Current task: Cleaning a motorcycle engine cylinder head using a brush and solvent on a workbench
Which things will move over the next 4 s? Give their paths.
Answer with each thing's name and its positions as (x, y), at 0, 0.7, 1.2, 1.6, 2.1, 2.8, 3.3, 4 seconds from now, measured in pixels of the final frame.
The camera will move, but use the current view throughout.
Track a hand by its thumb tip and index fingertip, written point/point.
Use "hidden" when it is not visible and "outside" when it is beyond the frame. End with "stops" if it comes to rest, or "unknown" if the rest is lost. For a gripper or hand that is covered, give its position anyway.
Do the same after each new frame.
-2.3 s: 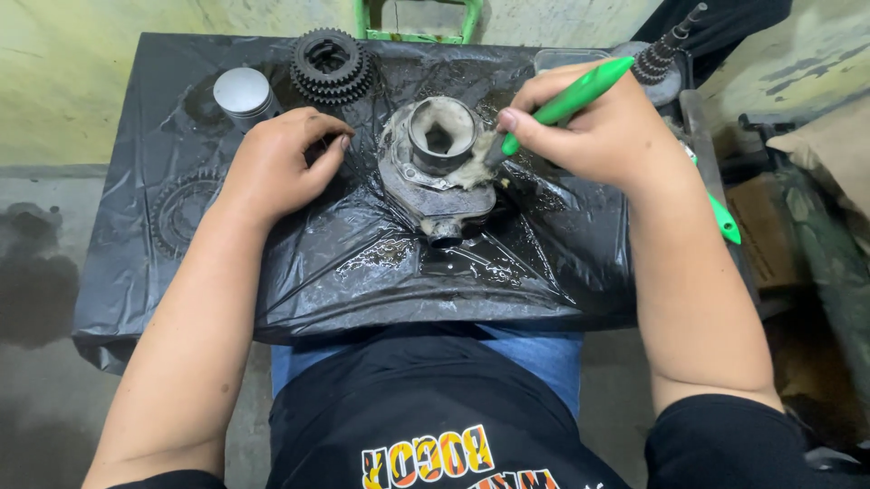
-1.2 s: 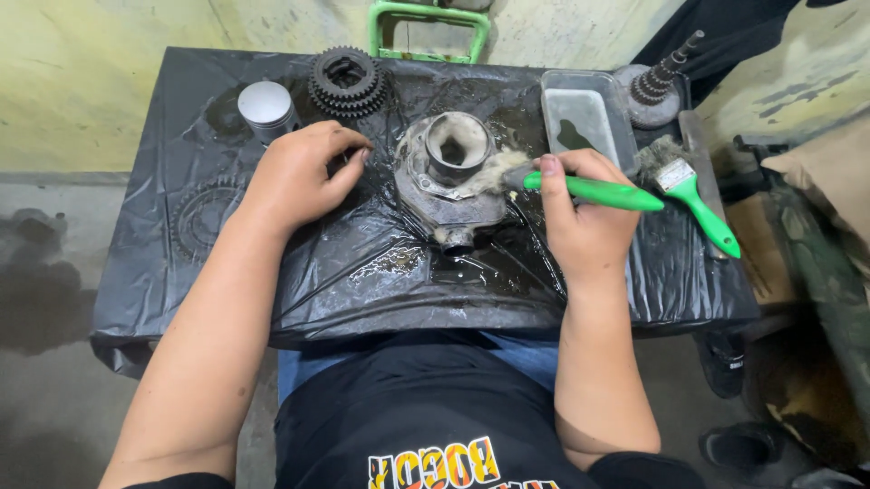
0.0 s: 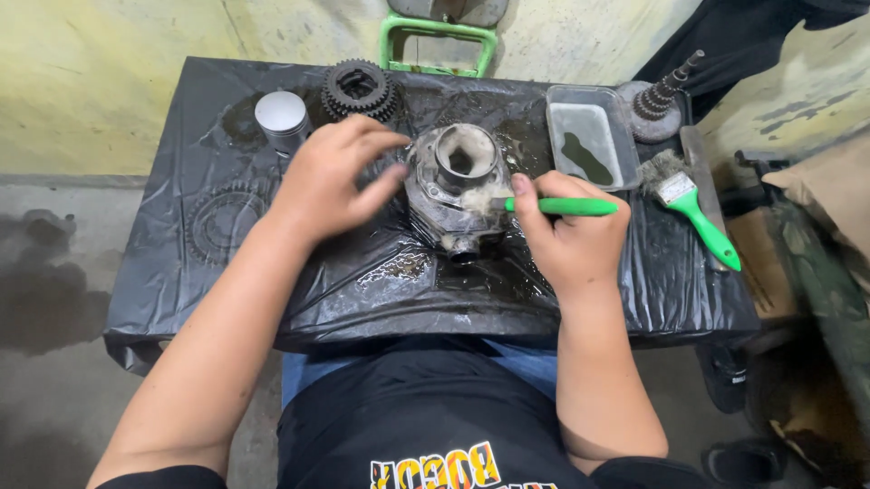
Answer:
green-handled brush with soapy bristles: (541, 205) (490, 163) (388, 117) (366, 116) (358, 156) (352, 144) (352, 145) (359, 163)
left hand: (407, 173)/(410, 146) (472, 198)/(469, 171) (396, 155)/(386, 136) (389, 141)/(368, 121) (408, 139)/(366, 169) (395, 123)/(400, 143) (392, 126)/(397, 145) (406, 148)/(404, 164)
right hand: (524, 174)/(534, 215) (510, 209)/(516, 163) (620, 153)/(630, 137) (633, 146)/(637, 133) (633, 149)/(633, 142) (620, 155)/(620, 162) (597, 199)/(568, 190) (481, 191)/(482, 117)

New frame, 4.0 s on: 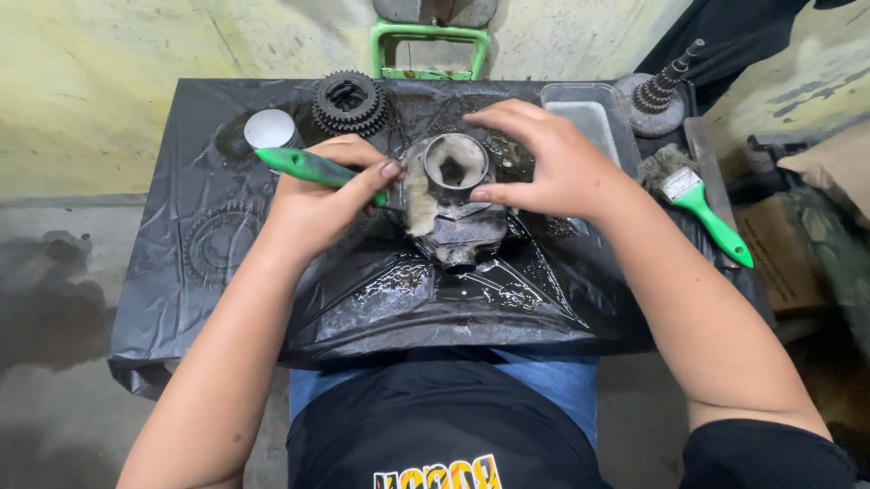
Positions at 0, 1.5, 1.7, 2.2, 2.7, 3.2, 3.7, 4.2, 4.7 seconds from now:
green-handled brush with soapy bristles: (347, 178) (349, 129) (348, 130) (338, 143) (333, 145) (333, 136) (340, 130) stops
metal engine cylinder head: (457, 197) (446, 201) (448, 198) (447, 196) (446, 195) (444, 194) (438, 199) stops
left hand: (393, 161)/(393, 176) (378, 84)/(378, 147) (378, 88)/(376, 153) (371, 109)/(367, 155) (353, 93)/(342, 150) (361, 94)/(338, 146) (352, 81)/(353, 135) (341, 73)/(341, 127) (352, 80)/(345, 133)
right hand: (473, 200)/(471, 123) (450, 195)/(451, 129) (454, 194)/(451, 130) (457, 195)/(451, 128) (454, 195)/(449, 132) (452, 195)/(446, 132) (441, 135)/(429, 108) (430, 110)/(392, 96) (419, 116)/(388, 107)

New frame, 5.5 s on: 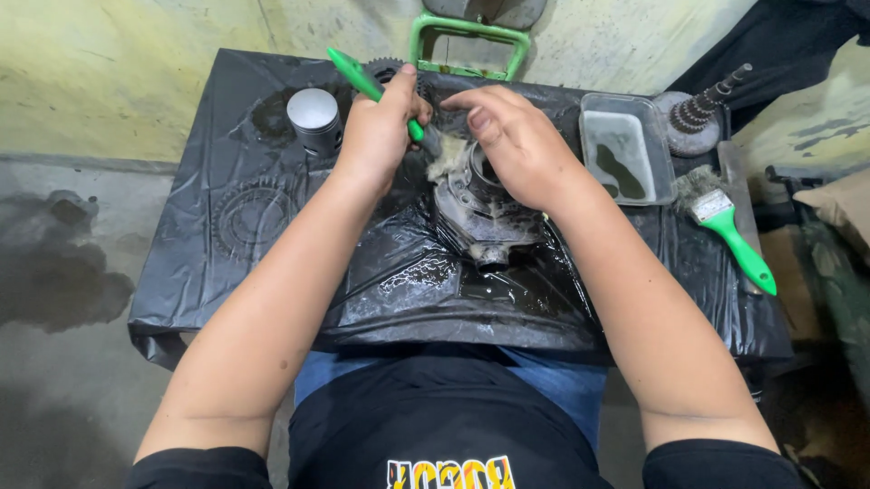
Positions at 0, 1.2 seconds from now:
left hand: (409, 70)/(419, 120) (425, 81)/(422, 138)
right hand: (476, 117)/(445, 108) (465, 119)/(461, 89)

